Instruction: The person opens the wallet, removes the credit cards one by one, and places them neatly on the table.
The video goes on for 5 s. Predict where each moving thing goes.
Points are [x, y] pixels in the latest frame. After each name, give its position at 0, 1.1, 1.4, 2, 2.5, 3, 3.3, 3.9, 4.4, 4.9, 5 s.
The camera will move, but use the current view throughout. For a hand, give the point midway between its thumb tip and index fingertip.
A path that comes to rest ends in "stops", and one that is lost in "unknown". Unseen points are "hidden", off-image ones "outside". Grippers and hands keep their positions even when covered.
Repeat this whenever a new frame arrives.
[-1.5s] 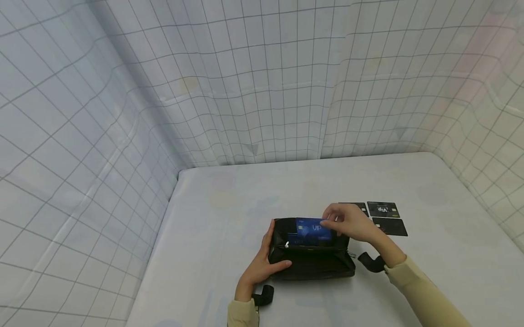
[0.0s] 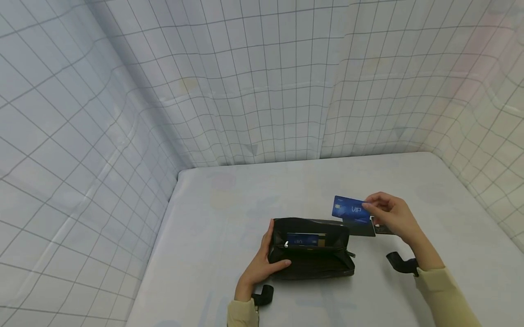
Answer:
blue VIP card: [351, 209] [362, 230] [363, 236] [365, 241] [365, 244] stops
right hand: [356, 205] [363, 224] [363, 230] [364, 234] [366, 238] [367, 239] [367, 239] [367, 237] [349, 221] [316, 225] [313, 227]

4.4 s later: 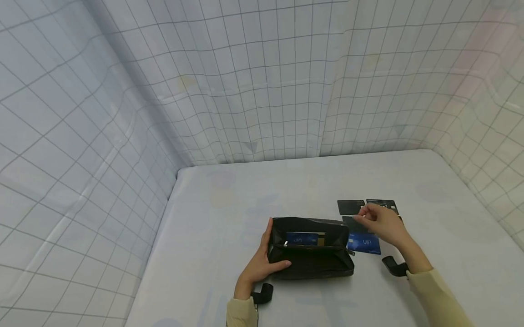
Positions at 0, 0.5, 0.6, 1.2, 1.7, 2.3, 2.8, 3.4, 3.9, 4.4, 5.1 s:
right hand: [348, 219] [315, 224] [312, 225] [304, 235] [304, 234] [303, 235] [305, 234] [306, 235] [306, 235] [306, 233] [304, 226]

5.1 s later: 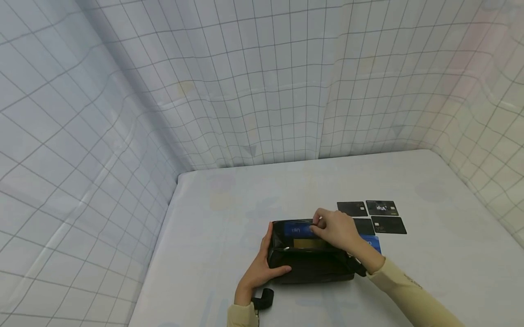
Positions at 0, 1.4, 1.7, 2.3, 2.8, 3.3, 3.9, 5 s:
blue VIP card: [300, 231] [304, 229] [306, 229] [308, 225] [309, 221] [312, 216] [321, 210] [346, 206]
right hand: [304, 228] [304, 223] [305, 222] [308, 217] [310, 212] [314, 209] [325, 203] [350, 200]

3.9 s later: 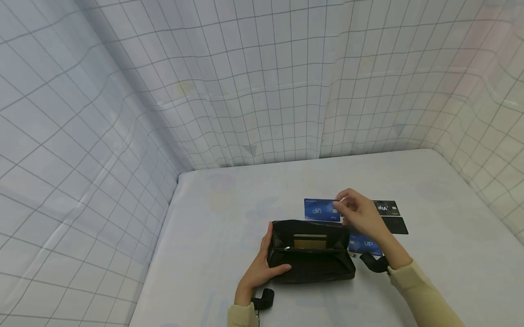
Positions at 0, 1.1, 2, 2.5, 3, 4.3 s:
blue VIP card: [322, 210] [347, 206] [369, 218] [382, 229] [389, 235] [397, 241]
right hand: [325, 203] [351, 200] [374, 212] [385, 220] [391, 227] [401, 236]

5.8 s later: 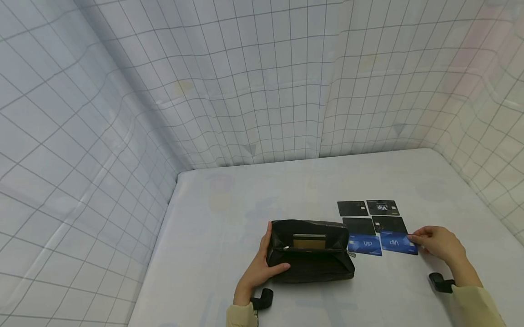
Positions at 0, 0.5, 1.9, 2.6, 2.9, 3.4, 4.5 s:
right hand: [404, 237] [404, 240] [385, 230] [303, 237] stops

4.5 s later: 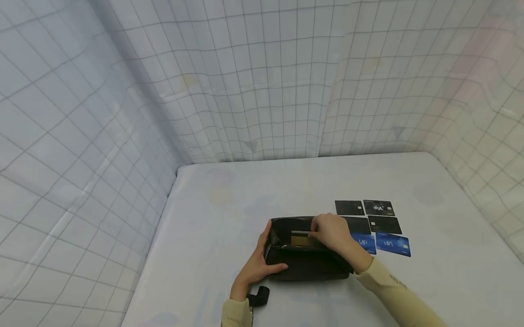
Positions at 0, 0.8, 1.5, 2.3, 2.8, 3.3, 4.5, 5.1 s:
gold card with black stripe: [306, 239] [304, 237] [302, 235] [300, 225] [302, 220] [303, 219] [309, 215] [313, 215]
right hand: [302, 236] [303, 235] [301, 234] [300, 224] [301, 218] [302, 216] [307, 211] [310, 210]

